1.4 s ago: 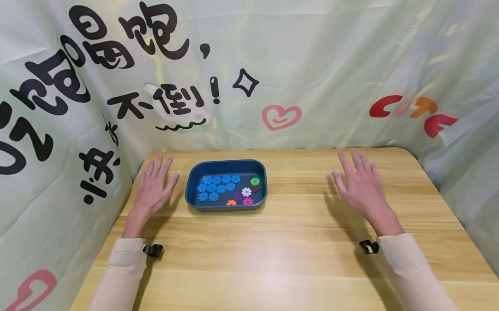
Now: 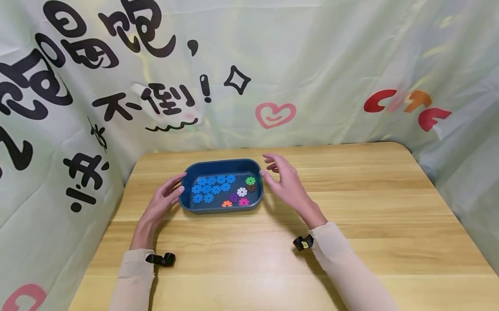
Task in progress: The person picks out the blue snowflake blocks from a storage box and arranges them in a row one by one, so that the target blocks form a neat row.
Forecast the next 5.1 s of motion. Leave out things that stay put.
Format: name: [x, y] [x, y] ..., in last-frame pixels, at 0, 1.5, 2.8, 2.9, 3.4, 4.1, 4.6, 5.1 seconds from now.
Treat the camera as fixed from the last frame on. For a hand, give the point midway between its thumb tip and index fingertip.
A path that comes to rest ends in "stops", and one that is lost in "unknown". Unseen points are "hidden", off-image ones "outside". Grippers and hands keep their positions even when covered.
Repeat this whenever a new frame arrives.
blue snowflake block: [231, 179] [231, 179] [231, 182] [230, 182] [230, 178] [231, 172] [238, 171] [246, 170]
right hand: [266, 163] [233, 171] [233, 182] [233, 181] [234, 175] [234, 171] [240, 171] [250, 170]

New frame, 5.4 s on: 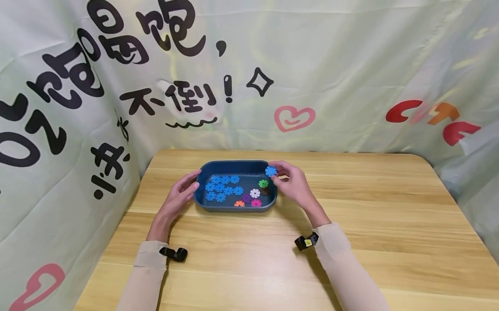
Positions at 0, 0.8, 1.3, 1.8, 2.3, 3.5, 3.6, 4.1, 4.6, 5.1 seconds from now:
blue snowflake block: [271, 171] [289, 174] [291, 178] [288, 181] stops
right hand: [274, 171] [294, 174] [295, 178] [292, 182] [290, 183] [289, 172] [287, 171] [271, 175] [254, 176] [243, 183]

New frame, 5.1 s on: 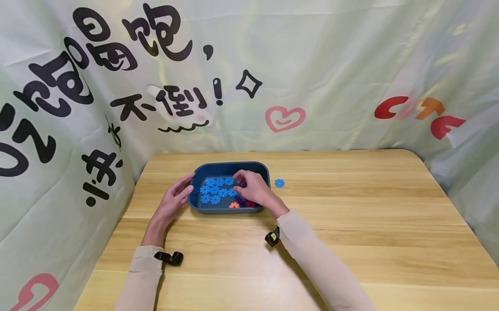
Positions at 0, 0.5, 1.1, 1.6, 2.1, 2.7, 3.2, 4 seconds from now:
blue snowflake block: [232, 193] [232, 193] [232, 191] [231, 187] [235, 181] [244, 180] [252, 179] [267, 176]
right hand: [236, 184] [234, 189] [234, 191] [234, 183] [238, 179] [246, 178] [254, 177] [270, 176]

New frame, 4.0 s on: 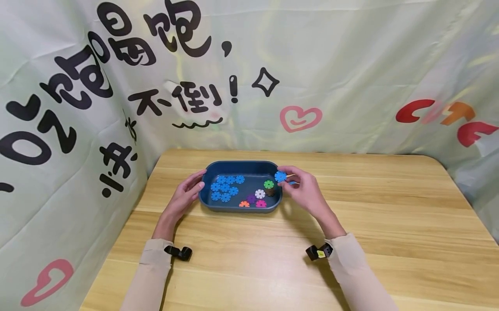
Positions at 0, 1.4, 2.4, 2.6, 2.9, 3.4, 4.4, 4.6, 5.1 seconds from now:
blue snowflake block: [280, 176] [305, 179] [302, 185] [302, 185] [301, 184] hidden hidden [302, 185] [302, 185]
right hand: [284, 177] [310, 179] [306, 185] [306, 185] [306, 185] [303, 177] [272, 174] [266, 171] [251, 173]

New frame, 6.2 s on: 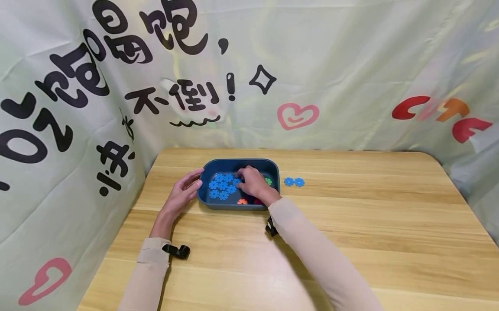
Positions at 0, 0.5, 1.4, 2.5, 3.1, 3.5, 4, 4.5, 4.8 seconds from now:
blue snowflake block: [237, 182] [239, 180] [243, 174] [264, 176] [283, 174] [301, 170] [313, 172] [313, 178] [310, 182]
right hand: [239, 182] [243, 178] [246, 174] [267, 176] [287, 175] [305, 172] [317, 173] [318, 179] [314, 182]

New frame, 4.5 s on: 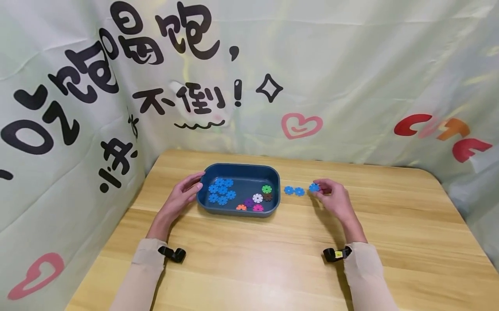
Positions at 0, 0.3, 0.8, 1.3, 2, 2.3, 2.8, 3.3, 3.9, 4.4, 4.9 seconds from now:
blue snowflake block: [231, 195] [231, 195] [231, 195] [231, 195] [231, 195] [231, 195] [231, 195] [230, 194] [233, 190] [239, 183] [252, 182]
right hand: [319, 189] [315, 191] [313, 193] [309, 182] [285, 181] [264, 180] [243, 180] [233, 192] [237, 188] [241, 183] [256, 181]

